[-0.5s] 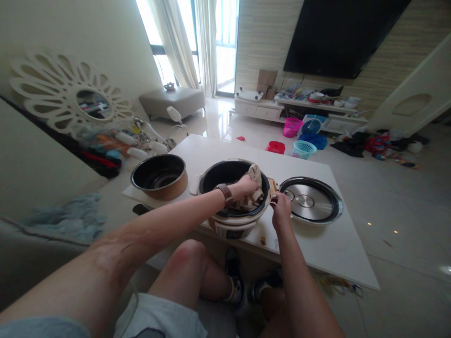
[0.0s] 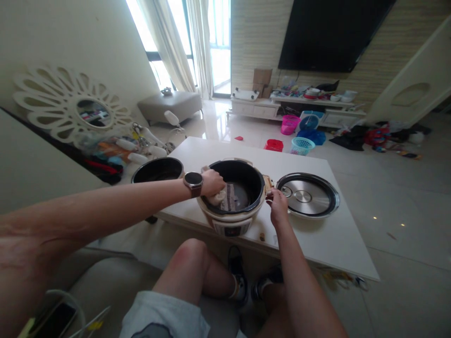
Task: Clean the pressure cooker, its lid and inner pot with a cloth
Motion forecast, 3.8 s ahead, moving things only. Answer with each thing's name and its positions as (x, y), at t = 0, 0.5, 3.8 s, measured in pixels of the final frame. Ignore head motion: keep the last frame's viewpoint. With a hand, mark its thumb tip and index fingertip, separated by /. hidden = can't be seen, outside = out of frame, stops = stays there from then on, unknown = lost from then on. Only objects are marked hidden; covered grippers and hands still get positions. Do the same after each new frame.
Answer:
beige patterned cloth: (224, 197) (216, 183) (251, 189)
left hand: (219, 189)/(218, 192) (215, 200)/(217, 203) (246, 196)/(250, 195)

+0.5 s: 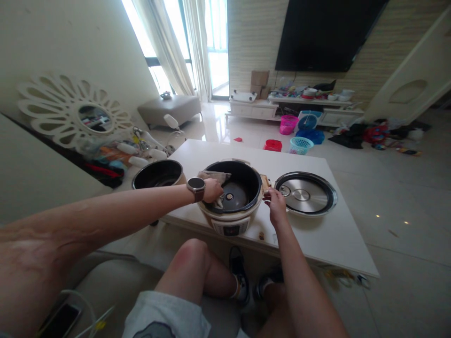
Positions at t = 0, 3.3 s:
beige patterned cloth: (215, 183) (249, 189)
left hand: (214, 200)/(216, 203) (244, 196)/(249, 195)

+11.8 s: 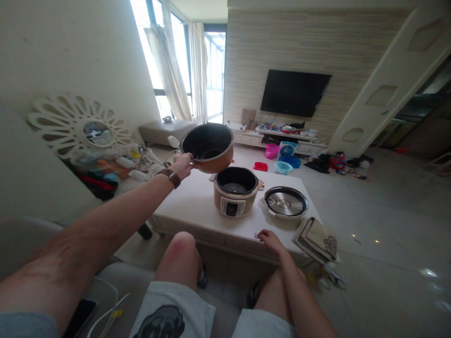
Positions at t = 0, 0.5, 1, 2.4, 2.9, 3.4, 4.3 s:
black and copper inner pot: (208, 147) (239, 163) (238, 169) (237, 178) stops
left hand: (193, 157)/(190, 153) (228, 165)/(223, 163) (229, 170)/(224, 167) (228, 180)/(221, 178) (225, 184)/(219, 183) (262, 223)/(257, 229) (246, 227)/(257, 229)
right hand: (260, 236)/(258, 239) (259, 235)/(257, 237) (256, 231)/(254, 234) (258, 232)/(255, 233) (256, 231)/(254, 233) (265, 226)/(266, 224) (292, 213)/(295, 214)

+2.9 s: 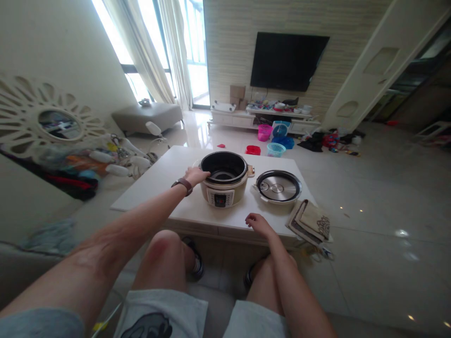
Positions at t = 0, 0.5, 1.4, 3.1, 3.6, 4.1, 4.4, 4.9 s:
pressure cooker lid: (278, 187) (278, 187) (278, 186) (284, 231) (292, 222) (243, 156) (226, 158) (225, 163)
left hand: (210, 174)/(202, 173) (251, 214)/(247, 220) (237, 218)/(248, 219) (244, 223)/(253, 216) (240, 207)/(251, 206) (191, 176)/(194, 178) (187, 171)/(185, 166) (196, 170)/(195, 163)
right hand: (247, 221)/(245, 223) (257, 214)/(258, 212) (285, 198)/(287, 199) unknown

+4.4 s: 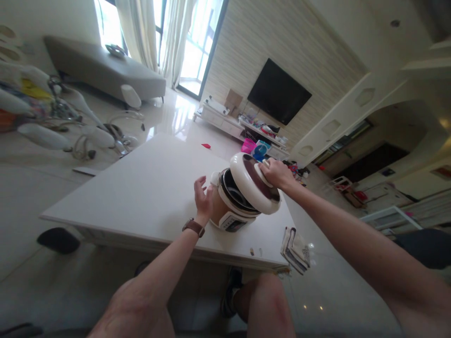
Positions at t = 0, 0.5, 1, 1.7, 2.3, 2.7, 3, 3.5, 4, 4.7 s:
pressure cooker lid: (255, 182) (247, 184) (245, 187) stops
left hand: (210, 186)/(206, 179) (221, 188)/(216, 177) (222, 189)/(218, 179) (223, 190)/(220, 180) (224, 191)/(221, 180) (225, 190)/(224, 181) (224, 191)/(224, 181) (221, 192)/(222, 180) (214, 187)/(215, 179) (215, 185)/(213, 177)
right hand: (259, 164)/(265, 167) (248, 168)/(255, 167) (245, 170)/(251, 170) unknown

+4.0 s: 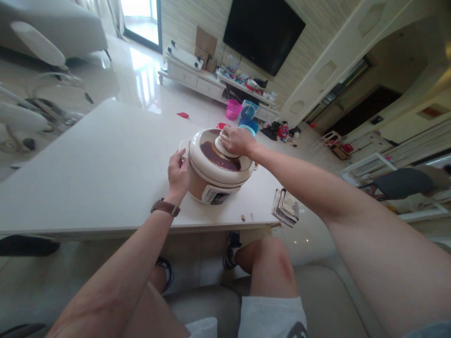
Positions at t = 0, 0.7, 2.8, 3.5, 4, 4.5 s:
beige patterned cloth: (286, 207) (286, 207) (286, 205) (250, 205) (234, 176) (213, 138)
pressure cooker lid: (221, 156) (223, 156) (245, 146) stops
left hand: (187, 159)/(186, 149) (187, 157)/(183, 147) (237, 199)/(245, 199) (249, 194)/(256, 201) unknown
right hand: (221, 140)/(225, 134) (225, 144)/(222, 135) (292, 208)/(292, 210) (256, 219)/(253, 216) (272, 187)/(271, 185) (242, 180)/(244, 175)

